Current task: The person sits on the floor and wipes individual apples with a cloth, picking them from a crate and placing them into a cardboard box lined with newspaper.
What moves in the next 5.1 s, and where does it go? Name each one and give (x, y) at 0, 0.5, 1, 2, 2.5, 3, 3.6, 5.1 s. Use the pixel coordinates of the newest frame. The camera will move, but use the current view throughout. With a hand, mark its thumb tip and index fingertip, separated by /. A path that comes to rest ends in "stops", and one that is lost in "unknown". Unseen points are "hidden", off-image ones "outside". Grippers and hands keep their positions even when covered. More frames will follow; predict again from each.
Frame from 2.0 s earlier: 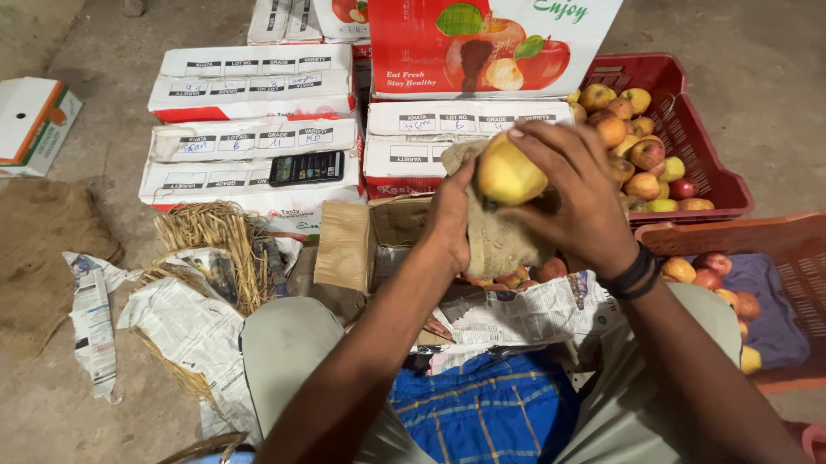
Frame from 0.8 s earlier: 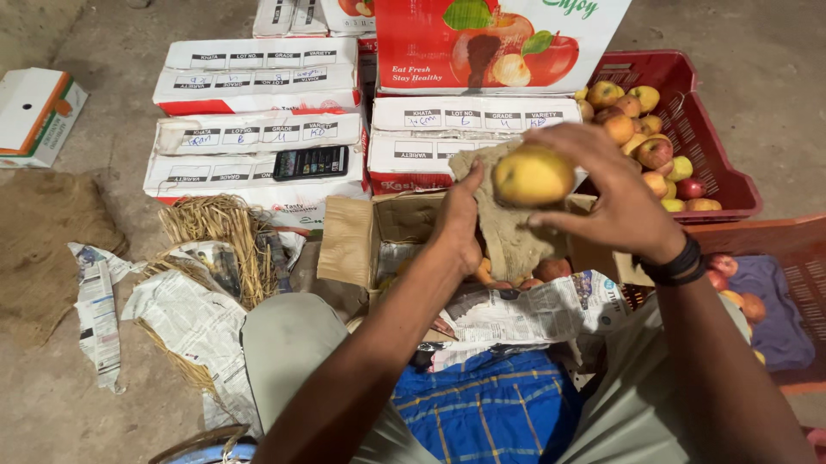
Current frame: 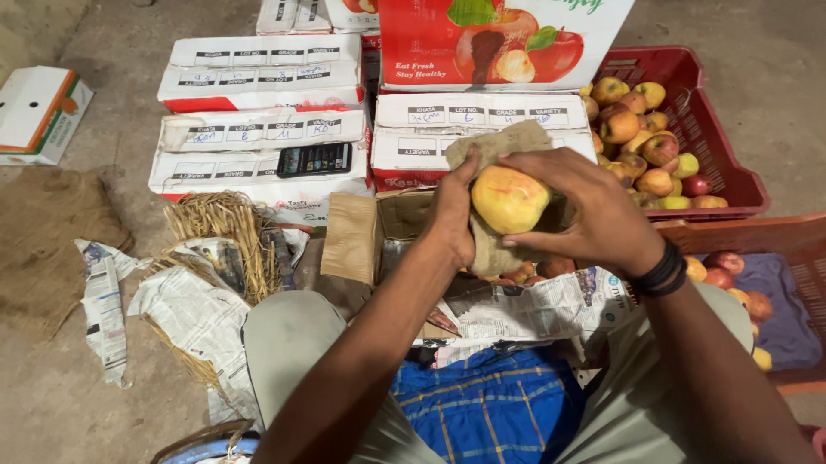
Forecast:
beige burlap cloth: (496, 240) (504, 238) (494, 241) (494, 237) (507, 205) (492, 231) (495, 224) (496, 217)
yellow apple with orange blush: (508, 198) (521, 196) (514, 201) (521, 206) (541, 147) (508, 189) (501, 178) (518, 174)
left hand: (473, 150)/(512, 166) (479, 160)/(520, 180) (474, 154)/(523, 170) (473, 162)/(501, 182) (474, 152)/(511, 158) (463, 155)/(490, 169) (460, 155)/(499, 156) (465, 165)/(498, 177)
right hand: (507, 245)/(505, 162) (521, 236)/(515, 159) (521, 243)/(518, 160) (511, 240)/(514, 162) (526, 182)/(559, 111) (506, 229)/(507, 152) (507, 216)/(497, 150) (503, 210)/(521, 136)

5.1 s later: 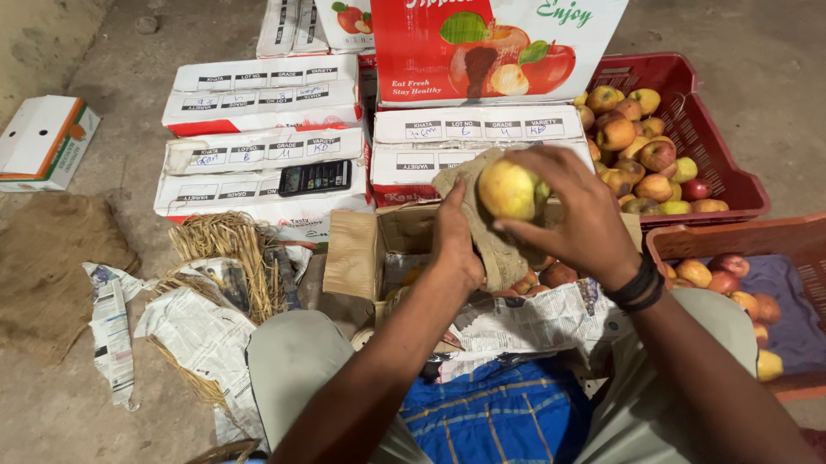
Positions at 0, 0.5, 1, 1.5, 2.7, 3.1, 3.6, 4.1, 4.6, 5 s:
beige burlap cloth: (493, 229) (494, 250) (478, 228) (496, 224) (499, 219) (472, 199) (437, 179) stops
yellow apple with orange blush: (510, 189) (506, 209) (499, 195) (528, 183) hidden hidden hidden hidden hidden hidden
red-orange apple: hidden hidden hidden hidden hidden hidden hidden hidden (483, 239) (484, 172)
left hand: (459, 180)/(493, 190) (462, 183)/(503, 193) (448, 171)/(486, 172) (463, 177)/(501, 181) (456, 175)/(506, 181) (423, 166)/(465, 164) (382, 153)/(423, 144) (391, 154)/(432, 152) (387, 150)/(423, 144) (406, 159)/(439, 150)
right hand: (497, 225)/(511, 153) (498, 230)/(513, 174) (495, 233)/(514, 155) (512, 206)/(536, 137) (803, 219)/(824, 214) (561, 223)/(554, 206) (468, 289)/(467, 262) (451, 275)/(443, 250) (490, 253)/(468, 219) (493, 209)/(506, 128)

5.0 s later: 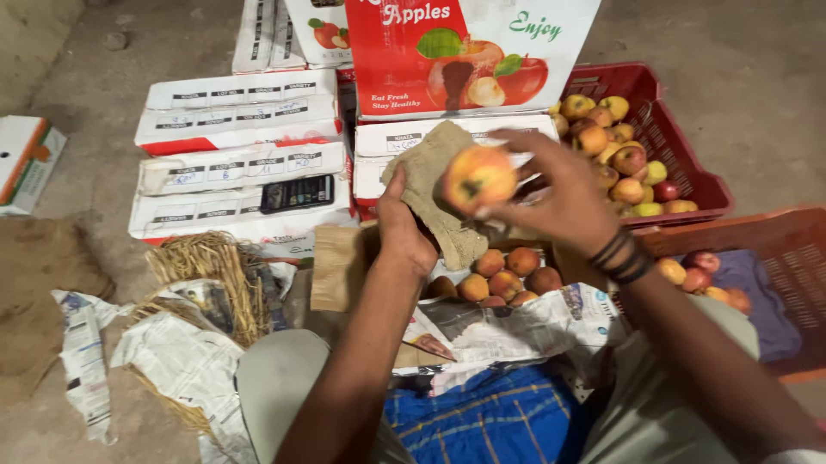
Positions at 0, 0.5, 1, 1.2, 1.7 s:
beige burlap cloth: (434, 191) (460, 184) (438, 163) (437, 162) (451, 213)
red-orange apple: (479, 180) (476, 215) (479, 196) (477, 194) (475, 187)
left hand: (400, 167)/(432, 159) (427, 177)/(463, 182) (400, 157)/(432, 144) (399, 156)/(429, 142) (415, 181)/(451, 171)
right hand: (488, 216)/(499, 137) (491, 223)/(470, 182) (481, 231)/(481, 160) (483, 231)/(483, 160) (494, 198)/(499, 151)

